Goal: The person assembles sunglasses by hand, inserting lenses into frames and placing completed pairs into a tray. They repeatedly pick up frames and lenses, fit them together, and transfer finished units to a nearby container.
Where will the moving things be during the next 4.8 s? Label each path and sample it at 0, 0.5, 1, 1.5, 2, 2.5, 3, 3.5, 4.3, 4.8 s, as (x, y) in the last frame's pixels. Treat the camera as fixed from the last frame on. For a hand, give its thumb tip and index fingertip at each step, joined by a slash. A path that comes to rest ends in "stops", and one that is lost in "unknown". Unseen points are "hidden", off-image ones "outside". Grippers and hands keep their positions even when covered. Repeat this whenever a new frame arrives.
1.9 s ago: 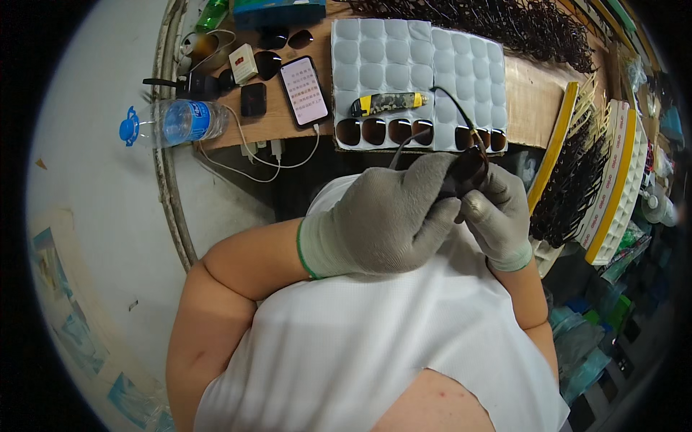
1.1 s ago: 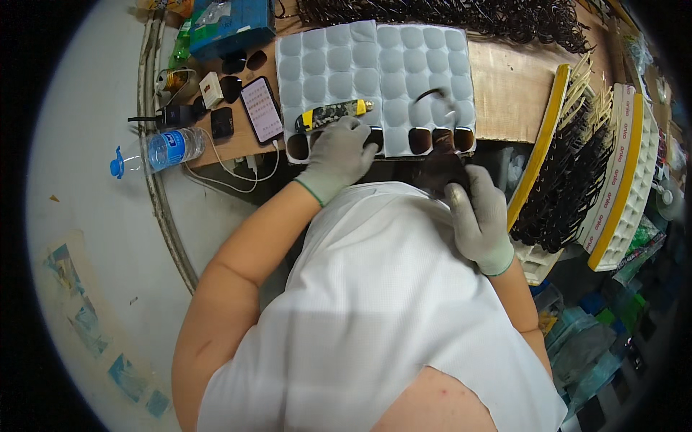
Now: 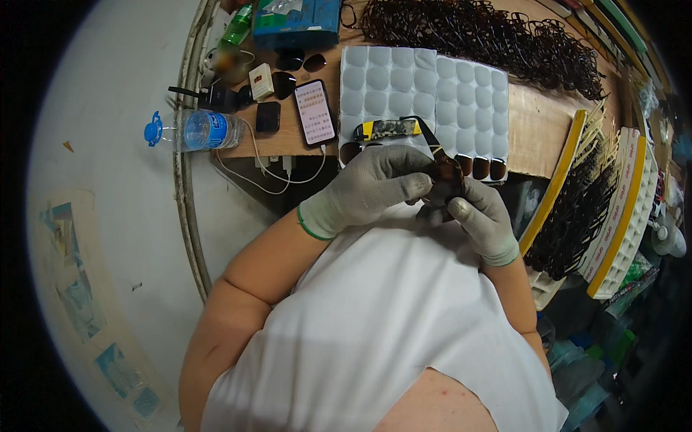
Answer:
tortoiseshell sunglasses frame: (443, 178) (416, 185) (435, 194) (545, 219) (522, 159) (528, 155) stops
tortoiseshell sunglasses frame: hidden hidden hidden hidden outside outside (394, 153) (407, 149) (363, 167) (366, 163)
yellow camouflage utility knife: (389, 129) (389, 129) (389, 129) (389, 129) (389, 129) (389, 129) (389, 129) (389, 129) (393, 127) (425, 127)
brown sunglass lens: (438, 184) (415, 191) (432, 200) hidden hidden hidden hidden hidden hidden hidden
brown sunglass lens: (463, 165) (463, 165) (463, 165) (463, 165) (463, 165) (463, 165) (464, 166) (443, 160) (368, 159) (374, 159)
left hand: (428, 181)/(441, 174) (400, 191)/(407, 185) (411, 219)/(419, 193) (507, 237)/(516, 221) (340, 5)/outside (368, 17)/outside (398, 183)/(397, 167) (409, 169)/(413, 151) (372, 173)/(371, 168) (375, 180)/(372, 175)
right hand: (453, 200)/(430, 190) (420, 209)/(407, 197) (420, 224)/(429, 215) (517, 227)/(522, 219) (520, 168)/(520, 161) (465, 173)/(474, 164) (464, 170)/(474, 160) (454, 169)/(456, 151) (424, 141)/(420, 127) (441, 185)/(442, 165)

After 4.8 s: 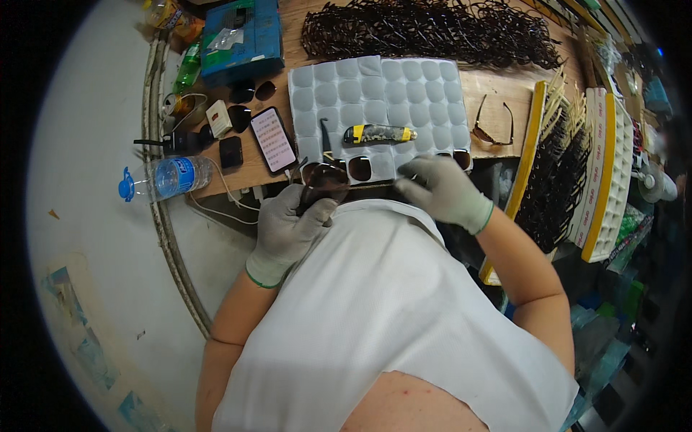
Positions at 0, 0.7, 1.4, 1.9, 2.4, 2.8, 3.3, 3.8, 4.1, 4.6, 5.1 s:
tortoiseshell sunglasses frame: (322, 186) (410, 185) (415, 179) (393, 200) (390, 218) (405, 208) (441, 196) (469, 158) (418, 179) (383, 198) (369, 204)
brown sunglass lens: (327, 181) (417, 178) (421, 170) (394, 196) (392, 215) (405, 204) hidden hidden hidden hidden hidden
brown sunglass lens: (360, 168) (360, 168) (360, 168) (360, 168) (360, 168) (360, 168) (360, 168) (380, 170) (410, 187) (388, 204) (373, 210)
left hand: (332, 200)/(330, 196) (397, 198)/(401, 207) (410, 192)/(405, 198) (379, 214)/(377, 216) (382, 246)/(379, 225) (396, 233)/(391, 195) (356, 175)/(340, 158) (376, 175)/(366, 173) (397, 184)/(397, 170) (374, 201)/(381, 200) (354, 205)/(358, 209)
right hand: (403, 190)/(401, 170) (435, 186)/(414, 181) (431, 176)/(420, 189) (409, 218)/(400, 211) (397, 241)/(395, 230) (406, 229)/(406, 214) (446, 211)/(449, 200) (464, 194)/(461, 157) (420, 212)/(409, 193) (396, 220)/(384, 218) (384, 231)/(369, 221)

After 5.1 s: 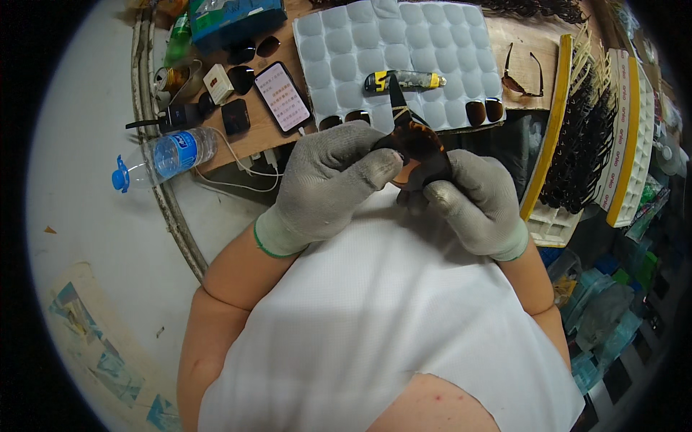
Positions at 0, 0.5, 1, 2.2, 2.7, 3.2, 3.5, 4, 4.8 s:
tortoiseshell sunglasses frame: (416, 157) (439, 160) (442, 118) (519, 84) (523, 75) stops
tortoiseshell sunglasses frame: hidden hidden hidden outside outside (375, 111) (400, 129) (466, 132) (465, 124)
brown sunglass lens: (415, 164) (437, 164) (441, 108) hidden hidden hidden hidden hidden hidden
brown sunglass lens: (476, 112) (476, 112) (476, 112) (476, 112) (475, 112) (465, 118) (420, 119) (477, 121) (473, 115)
left hand: (396, 159)/(398, 164) (421, 184)/(422, 165) (434, 133)/(427, 135) outside outside (364, 134)/(368, 128) (392, 151)/(403, 145) (454, 155)/(462, 148) (457, 144)/(450, 155)
right hand: (431, 190)/(412, 178) (437, 187)/(425, 178) (439, 141)/(427, 126) (513, 96)/(511, 86) (475, 121)/(483, 111) (466, 124)/(469, 123) (445, 122)/(446, 93) (495, 130)/(477, 132) (483, 130)/(472, 142)

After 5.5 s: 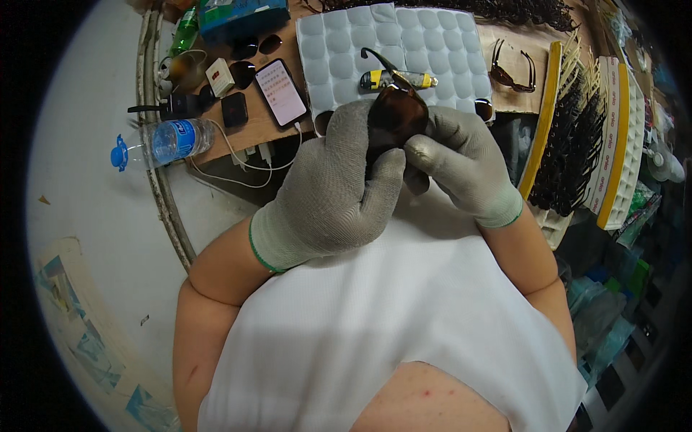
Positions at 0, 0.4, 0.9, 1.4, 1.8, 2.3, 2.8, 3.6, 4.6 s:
tortoiseshell sunglasses frame: (395, 124) (372, 113) (459, 70) (448, 92) (399, 129) (397, 122) (402, 130) (456, 148) (506, 79)
brown sunglass lens: (398, 116) (376, 101) (458, 99) hidden hidden hidden hidden hidden hidden
brown sunglass lens: (324, 122) (324, 125) (323, 129) (329, 119) (390, 125) (395, 132) (400, 137) (457, 151) hidden
left hand: (393, 151)/(387, 107) (378, 127)/(389, 103) (330, 132)/(313, 114) (333, 125)/(318, 121) (368, 124)/(381, 114) (376, 128)/(391, 126) (387, 141)/(392, 139) (433, 166)/(433, 149) (450, 137)/(447, 124)
right hand: (405, 140)/(393, 151) (396, 115)/(396, 95) (476, 117)/(466, 87) (447, 135)/(435, 101) (417, 152)/(394, 140) (421, 139)/(391, 135) (416, 153)/(395, 146) (437, 175)/(449, 162) (508, 92)/(506, 85)

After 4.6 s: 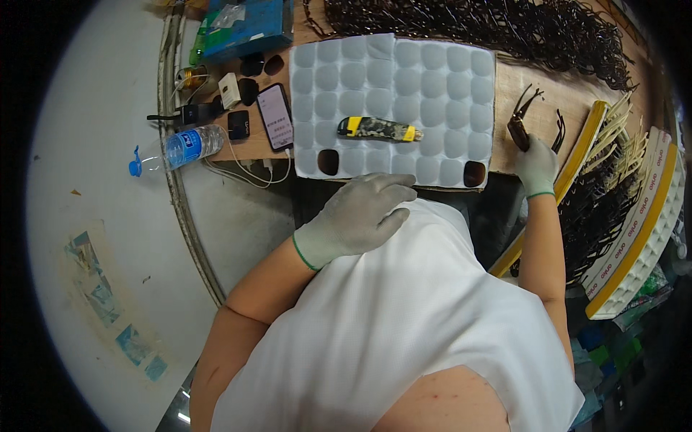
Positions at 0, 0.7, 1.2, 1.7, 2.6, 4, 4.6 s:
tortoiseshell sunglasses frame: (524, 140) (467, 252) (501, 287) (508, 282) hidden hidden hidden
tortoiseshell sunglasses frame: (524, 136) (470, 250) (503, 286) (510, 279) hidden hidden hidden
tortoiseshell sunglasses frame: (528, 134) (474, 250) (505, 285) (513, 277) hidden hidden hidden
tortoiseshell sunglasses frame: hidden hidden hidden hidden hidden (319, 11) (302, 146)
brown sunglass lens: (474, 173) (474, 173) (474, 173) (474, 173) (486, 143) (473, 161) (448, 165)
left hand: (402, 213)/(408, 194) (401, 246)/(411, 231) (441, 289)/(450, 276) (446, 297)/(454, 283) (358, 239)/(362, 220) (320, 9)/(316, 11) (294, 172)/(297, 158)
right hand: (525, 150)/(527, 140) (472, 262)/(480, 251) (503, 287)/(509, 279) (498, 292)/(518, 284) (459, 183)/(476, 162) (478, 158)/(485, 153) (436, 179)/(446, 142)

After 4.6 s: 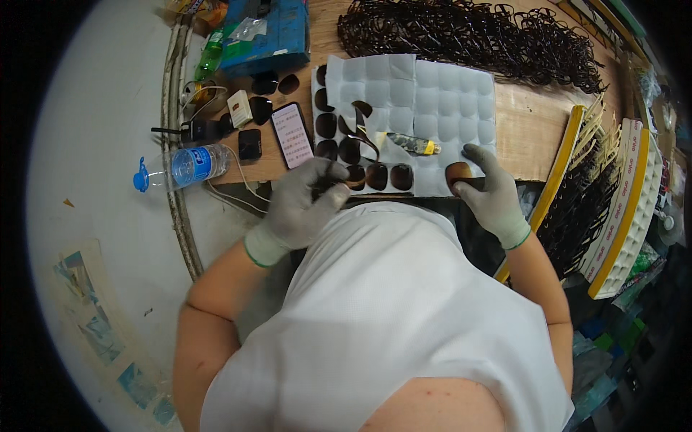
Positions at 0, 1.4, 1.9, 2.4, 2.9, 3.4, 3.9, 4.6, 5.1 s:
tortoiseshell sunglasses frame: (348, 157) (450, 205) (396, 199) (372, 218) (416, 210) (479, 162) (454, 187) (391, 228) (405, 249)
brown sunglass lens: (460, 176) (454, 189) (410, 183) (394, 205) (422, 205) (475, 194) hidden hidden hidden
brown sunglass lens: (362, 109) (362, 109) (362, 109) (362, 109) (362, 109) (353, 111) (437, 180) (385, 236) (403, 253)
left hand: (342, 181)/(342, 169) (435, 221)/(446, 207) (381, 219)/(388, 223) (362, 244)/(371, 212) (393, 236)/(405, 204) (352, 113)/(337, 106) (419, 196)/(439, 192) (369, 227)/(386, 227) (383, 263)/(386, 249)
right hand: (459, 185)/(464, 153) (479, 209)/(454, 201) (417, 200)/(402, 208) (380, 240)/(378, 229) (412, 228)/(425, 197) (488, 220)/(486, 171) (463, 206)/(449, 167) (401, 251)/(382, 238) (401, 264)/(391, 249)

